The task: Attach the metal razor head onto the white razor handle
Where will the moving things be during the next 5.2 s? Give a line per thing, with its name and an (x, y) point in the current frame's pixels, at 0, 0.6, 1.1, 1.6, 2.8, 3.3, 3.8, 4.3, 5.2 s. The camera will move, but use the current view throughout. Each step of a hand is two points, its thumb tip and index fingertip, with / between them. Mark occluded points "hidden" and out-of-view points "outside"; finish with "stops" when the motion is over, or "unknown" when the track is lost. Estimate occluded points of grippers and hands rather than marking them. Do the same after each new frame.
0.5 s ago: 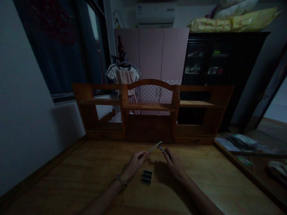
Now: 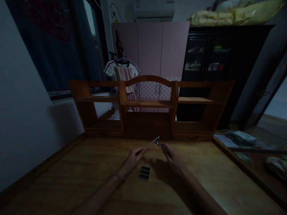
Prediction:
white toothbrush: (147, 146) (147, 147) (150, 151) (145, 144) (146, 146) (147, 151) (146, 148) stops

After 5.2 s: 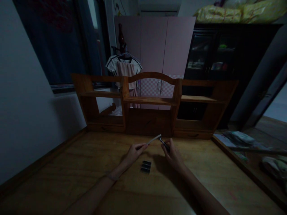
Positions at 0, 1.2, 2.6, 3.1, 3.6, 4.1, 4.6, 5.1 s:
white and black razor handle: (165, 145) (170, 147) (169, 152) (168, 152) stops
right hand: (163, 146)/(164, 145) (169, 141)/(168, 148) (166, 145)/(168, 154) (165, 146)/(167, 155) (165, 145)/(168, 155) (165, 145)/(168, 154) (165, 146)/(167, 154) (164, 146)/(165, 155)

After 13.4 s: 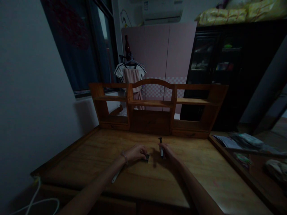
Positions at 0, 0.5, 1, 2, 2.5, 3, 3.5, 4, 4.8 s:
white and black razor handle: (161, 149) (161, 147) (165, 147) (154, 146) stops
dark metal razor head: (147, 157) (147, 157) (149, 142) (148, 145) stops
left hand: (147, 158)/(147, 156) (146, 157)/(148, 156) (150, 141)/(150, 142) (148, 145)/(150, 143) stops
right hand: (159, 143)/(162, 149) (159, 143)/(161, 148) (162, 140)/(163, 145) (152, 146)/(150, 148) (152, 147)/(149, 147) (153, 145)/(152, 149) (154, 146)/(154, 151) stops

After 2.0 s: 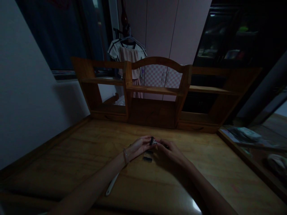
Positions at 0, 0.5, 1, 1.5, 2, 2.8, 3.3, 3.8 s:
right hand: (159, 144)/(155, 145) (159, 144)/(154, 144) (161, 143)/(158, 147) (161, 143)/(160, 149) stops

